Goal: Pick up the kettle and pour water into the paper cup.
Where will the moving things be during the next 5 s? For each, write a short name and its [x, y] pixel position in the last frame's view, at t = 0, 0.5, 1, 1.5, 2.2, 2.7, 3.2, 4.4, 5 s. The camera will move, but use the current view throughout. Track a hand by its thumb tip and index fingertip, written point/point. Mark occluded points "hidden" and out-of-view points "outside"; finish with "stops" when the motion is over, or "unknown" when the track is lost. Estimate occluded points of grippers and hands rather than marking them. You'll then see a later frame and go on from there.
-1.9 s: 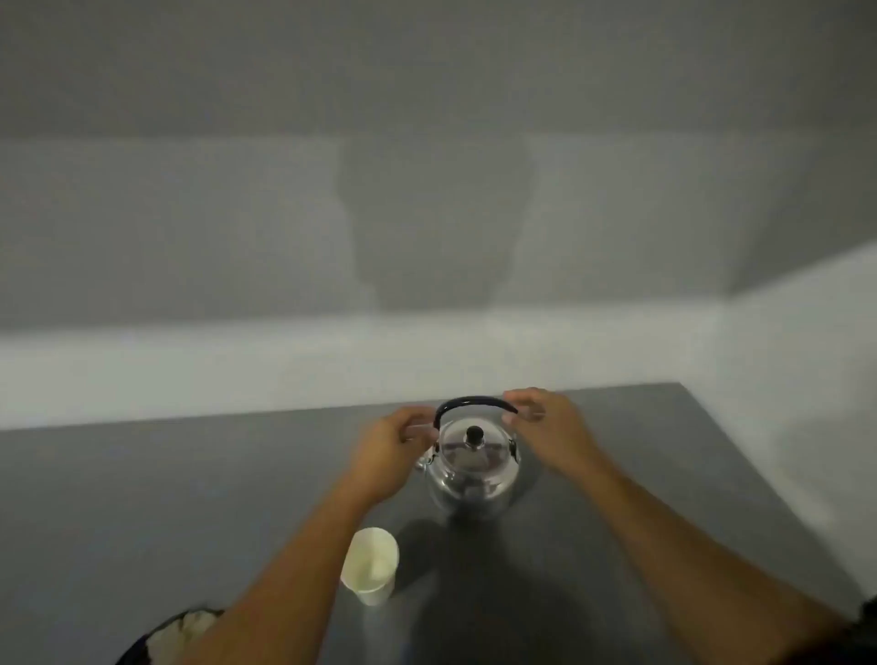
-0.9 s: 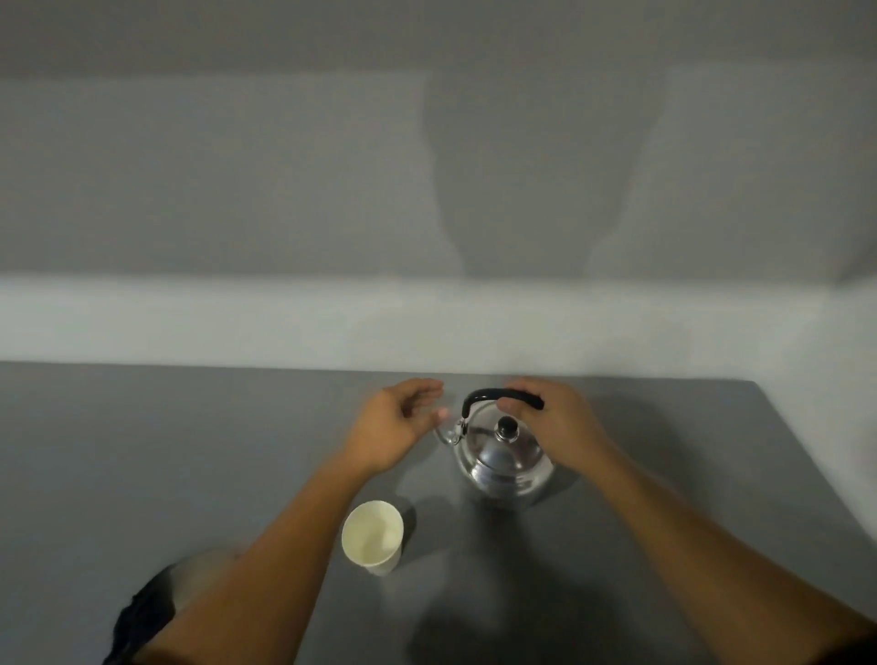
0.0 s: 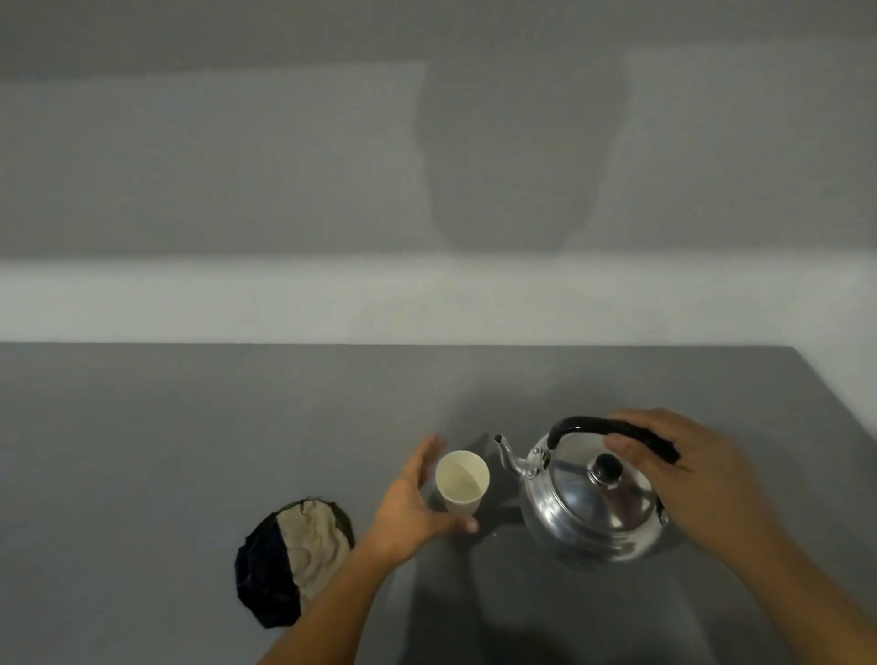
silver kettle with black handle: [593, 499] [587, 524] [589, 514] [592, 498] [594, 478] [593, 474] [596, 468] [589, 454] [593, 455]
left hand: [479, 532]/[440, 439] [476, 522]/[456, 466] stops
right hand: [610, 442]/[603, 428] [580, 467]/[571, 454] [552, 450]/[547, 441] [527, 433]/[533, 432] [520, 418]/[517, 417] [515, 417]/[516, 417] [513, 420]/[514, 418] [506, 415]/[519, 415] [508, 416]/[522, 414]

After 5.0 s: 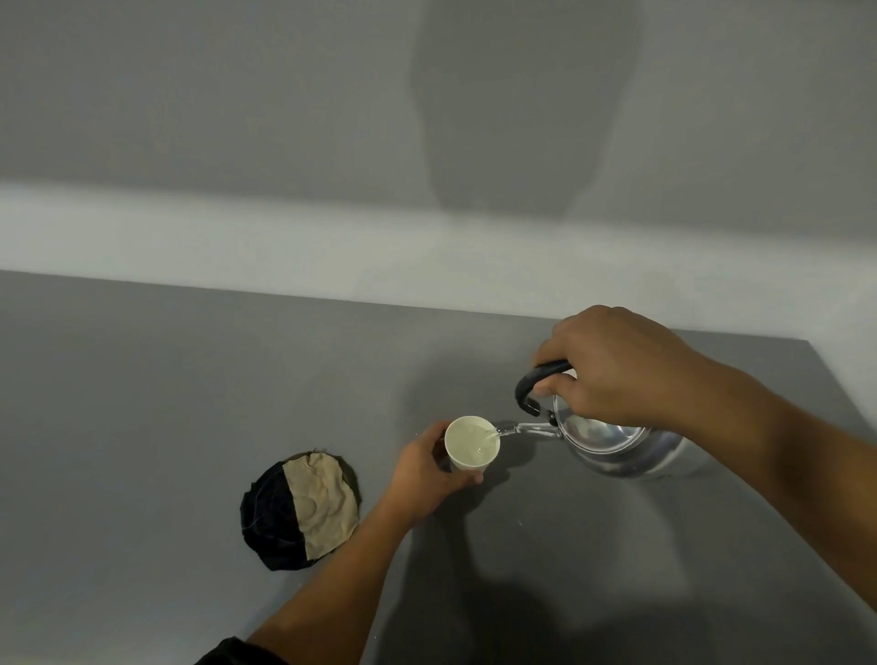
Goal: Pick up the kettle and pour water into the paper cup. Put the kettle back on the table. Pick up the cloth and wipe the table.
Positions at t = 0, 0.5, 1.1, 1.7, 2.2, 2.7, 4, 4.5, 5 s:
silver kettle with black handle: [625, 428] [601, 453] [621, 445] [598, 391] [589, 388] stops
left hand: [483, 482]/[466, 431] [483, 482]/[466, 430] [472, 449]/[443, 377] [568, 355]/[570, 337] [568, 351]/[570, 341] [564, 346]/[567, 338] [364, 445]/[371, 435] [287, 506]/[285, 470] [274, 500]/[277, 479]
right hand: [539, 383]/[552, 383] [563, 395]/[560, 387] [612, 397]/[618, 391] [617, 344]/[623, 336] [613, 342]/[617, 335] [609, 341]/[605, 330] [427, 453]/[424, 434] [331, 521]/[362, 475] [323, 502]/[338, 488]

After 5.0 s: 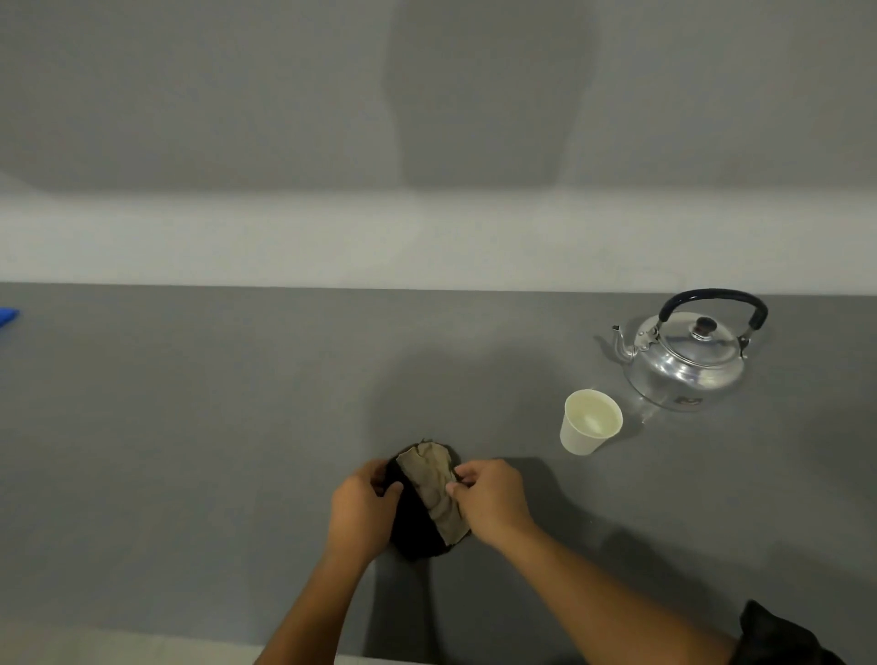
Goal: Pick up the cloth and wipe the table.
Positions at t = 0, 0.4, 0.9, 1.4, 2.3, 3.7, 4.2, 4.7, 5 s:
round black and beige cloth: [422, 499] [465, 513] [632, 569] [699, 570] [666, 500] [648, 503] [653, 502] [675, 527] [612, 521]
left hand: [395, 484]/[393, 465] [428, 492]/[435, 487] [586, 553]/[589, 541] [652, 554]/[640, 521] [573, 551]/[521, 492] [570, 551]/[520, 494] [569, 553]/[521, 492] [567, 560]/[521, 493] [563, 564]/[522, 491]
right hand: [448, 483]/[456, 470] [495, 493]/[494, 491] [656, 547]/[658, 543] [720, 546]/[723, 532] [647, 518]/[628, 474] [632, 523]/[607, 489] [633, 513]/[616, 477] [663, 540]/[639, 504] [592, 536]/[575, 499]

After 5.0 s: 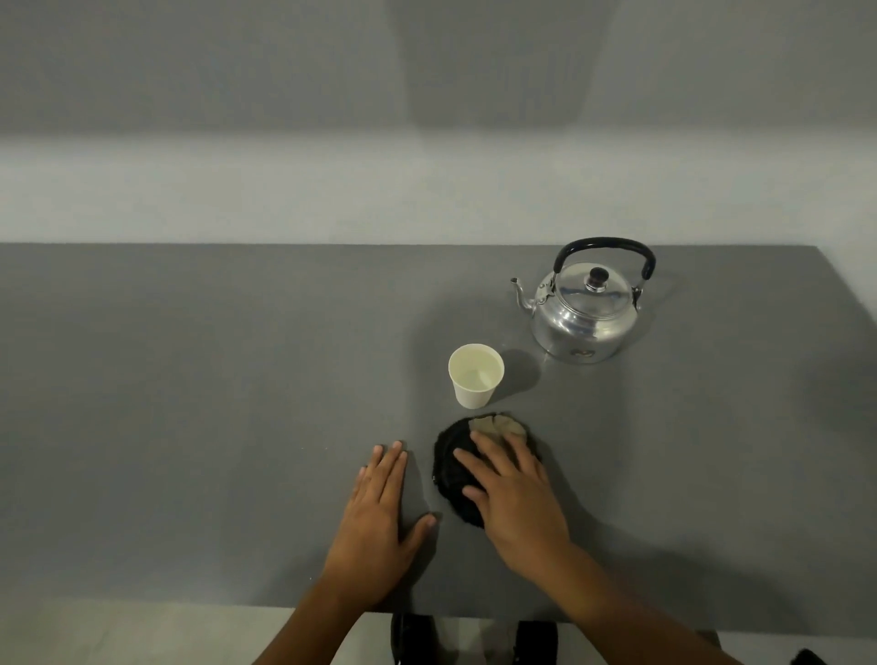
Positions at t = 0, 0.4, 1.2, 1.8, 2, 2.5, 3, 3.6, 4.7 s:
round black and beige cloth: [488, 469] [490, 500] [403, 444] [366, 454] [401, 427] [338, 478] [392, 467] [386, 417] [359, 380]
left hand: [435, 511]/[403, 444] [445, 508]/[446, 450] [421, 455]/[427, 416] [377, 470]/[386, 429] [422, 438]/[429, 406] [347, 497]/[367, 459] [405, 485]/[425, 453] [406, 428]/[416, 399] [370, 391]/[385, 370]
right hand: [469, 484]/[459, 449] [535, 497]/[519, 465] [526, 473]/[534, 421] [523, 470]/[530, 417] [525, 470]/[532, 418] [514, 472]/[528, 417] [505, 468]/[527, 415] stops

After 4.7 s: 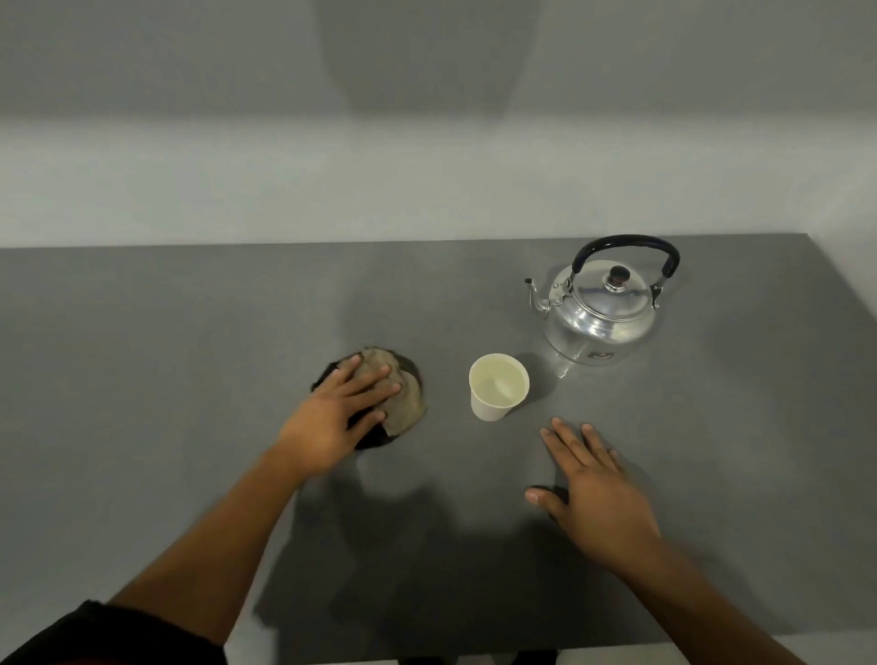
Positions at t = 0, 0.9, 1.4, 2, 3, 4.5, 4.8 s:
round black and beige cloth: [367, 398] [350, 379] [386, 497] [453, 515] [406, 611] [616, 534] [546, 474]
left hand: [382, 410]/[394, 384] [368, 381]/[374, 357] [399, 517]/[416, 477] [476, 531]/[489, 492] [421, 638]/[440, 590] [426, 535]/[416, 486] [435, 538]/[418, 477]
right hand: [530, 482]/[547, 420] [530, 482]/[547, 421] [533, 484]/[550, 420] [550, 477]/[550, 426] [548, 478]/[550, 429] [601, 556]/[583, 504] [521, 492]/[511, 448]

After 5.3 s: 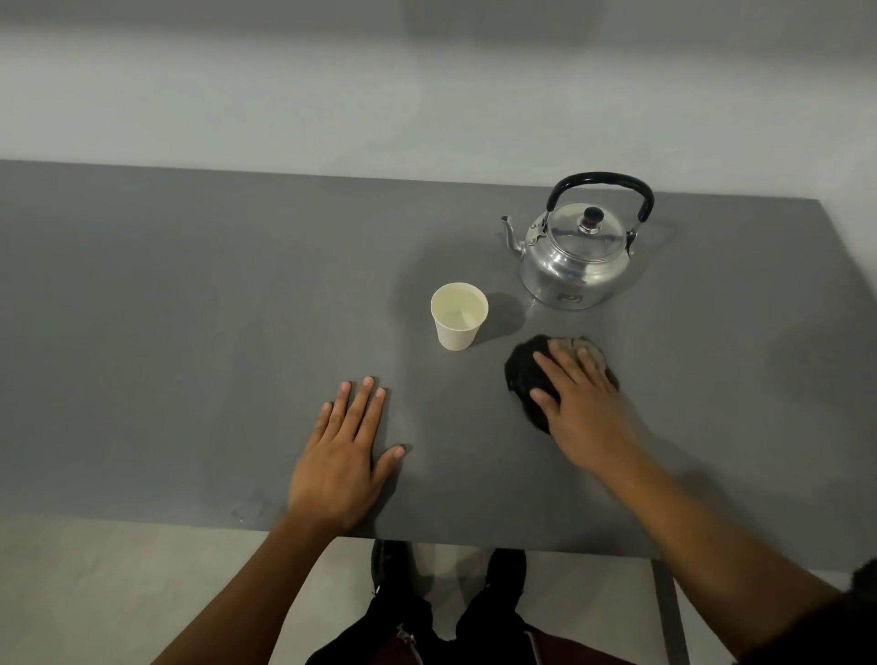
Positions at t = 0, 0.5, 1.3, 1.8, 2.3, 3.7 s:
round black and beige cloth: [562, 385] [551, 409] [544, 379] [473, 438] [475, 439] [278, 349]
left hand: [401, 444]/[377, 387] [401, 445]/[377, 389] [397, 441]/[374, 386] [421, 439]/[421, 395] [444, 424]/[435, 400] [234, 340]/[229, 337]
right hand: [538, 388]/[540, 354] [535, 423]/[524, 387] [520, 383]/[519, 352] [479, 446]/[468, 419] [512, 430]/[533, 403] [317, 335]/[318, 324]

